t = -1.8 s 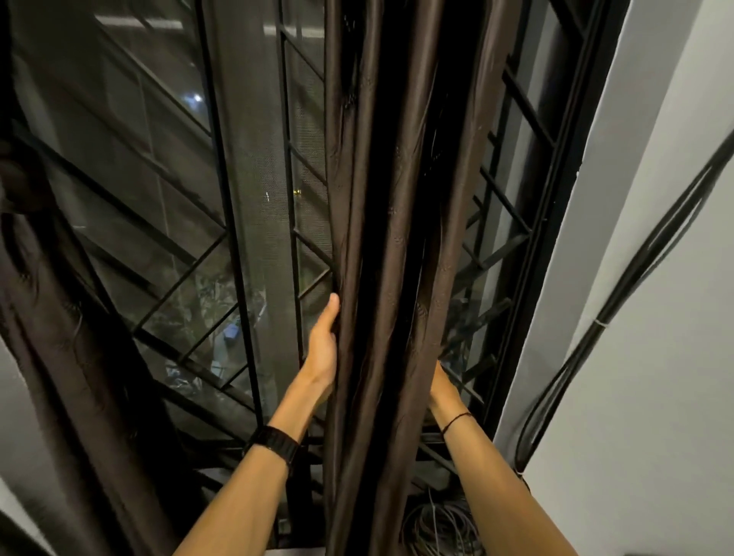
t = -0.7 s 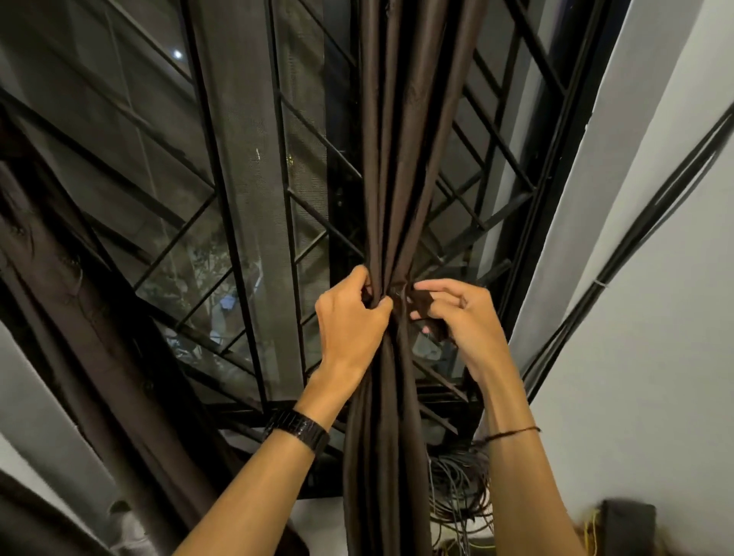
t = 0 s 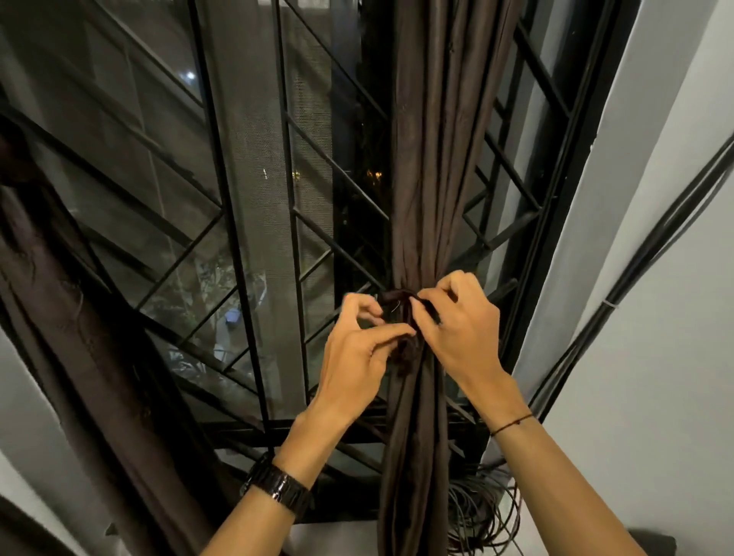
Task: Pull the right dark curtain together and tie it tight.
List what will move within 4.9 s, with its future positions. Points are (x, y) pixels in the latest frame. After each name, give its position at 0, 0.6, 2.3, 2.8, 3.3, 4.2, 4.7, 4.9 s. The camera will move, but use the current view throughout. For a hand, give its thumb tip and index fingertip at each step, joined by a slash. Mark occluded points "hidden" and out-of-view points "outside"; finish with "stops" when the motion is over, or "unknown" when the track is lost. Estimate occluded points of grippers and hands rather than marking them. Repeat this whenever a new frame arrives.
dark brown curtain: (417, 300) (420, 294) (407, 290) (411, 273) (381, 281) (132, 547) stops
left hand: (388, 336)/(408, 321) (421, 316)/(393, 302) (374, 297)/(369, 291) (417, 153)/(406, 141) (387, 235)/(383, 207) (48, 452)/(54, 407) outside (23, 460)/(20, 419)
right hand: (420, 291)/(428, 292) (428, 319)/(407, 306) (439, 326)/(450, 339) (424, 208)/(421, 176) (391, 253)/(423, 224) (71, 426)/(129, 376) outside/(10, 408) (30, 479)/(69, 429)

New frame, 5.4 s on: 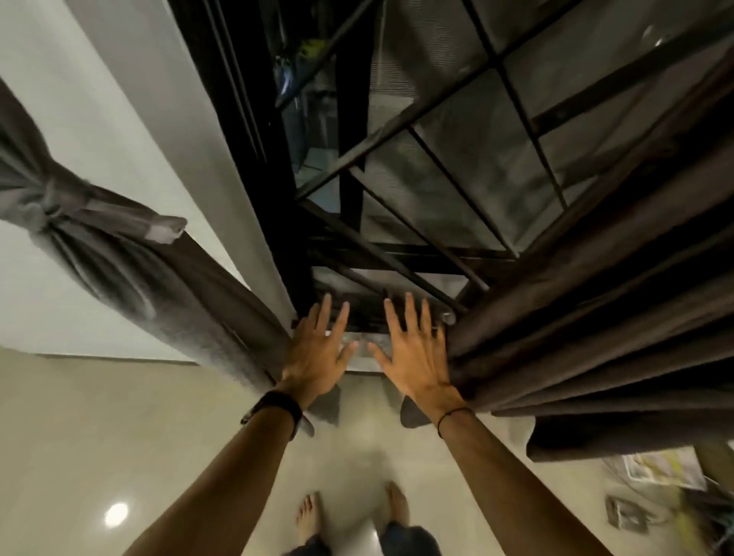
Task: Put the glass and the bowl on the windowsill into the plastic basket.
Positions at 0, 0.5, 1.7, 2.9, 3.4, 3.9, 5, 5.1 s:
clear glass cup: (361, 347) (361, 347) (376, 340) outside hidden outside outside outside
left hand: (356, 340)/(343, 302) (364, 352)/(347, 326) (350, 369)/(349, 339) outside unknown
right hand: (368, 343)/(391, 305) (373, 358)/(378, 325) (377, 352)/(379, 349) outside unknown

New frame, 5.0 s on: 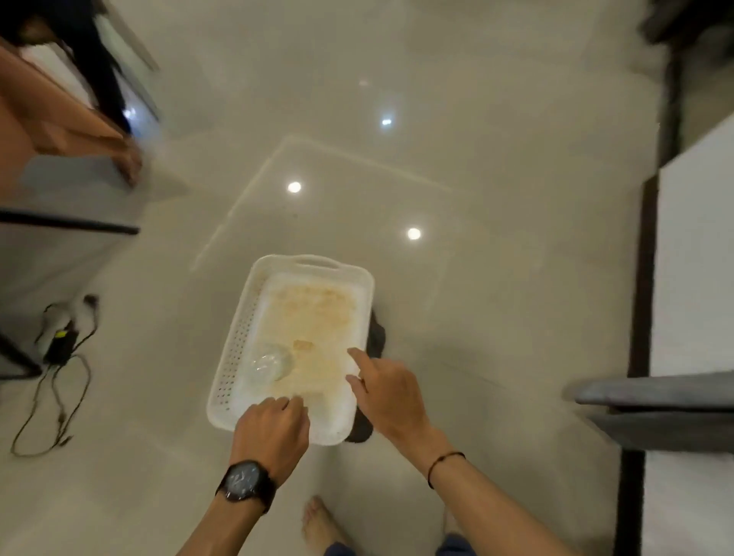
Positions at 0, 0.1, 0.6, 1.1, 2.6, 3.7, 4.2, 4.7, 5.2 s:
clear glass cup: outside outside outside hidden outside (301, 295) (282, 313) hidden hidden
left hand: (296, 423)/(289, 438) (355, 410)/(341, 430) outside outside outside (211, 357)/(210, 305) (212, 382)/(224, 331) (316, 303)/(304, 272) outside
right hand: (348, 377)/(352, 352) (418, 377)/(424, 358) outside outside outside (301, 311)/(312, 309) (294, 328)/(303, 331) (345, 287)/(346, 265) outside

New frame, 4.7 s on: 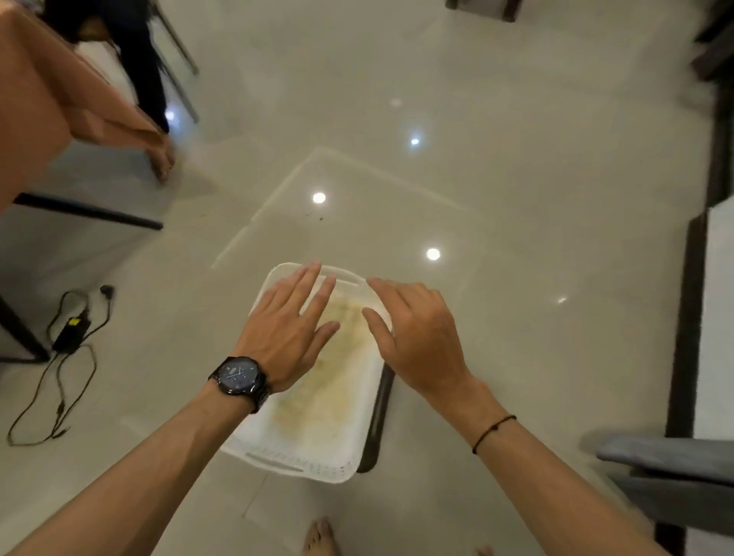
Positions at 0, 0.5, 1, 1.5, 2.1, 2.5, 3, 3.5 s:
small white bowl: outside outside outside outside outside outside (453, 325) (337, 364)
left hand: (334, 320)/(325, 284) outside outside outside outside outside (411, 286)/(406, 231) (297, 302)/(278, 256)
right hand: (369, 306)/(372, 281) outside outside outside outside outside (454, 374)/(460, 355) (347, 411)/(361, 416)

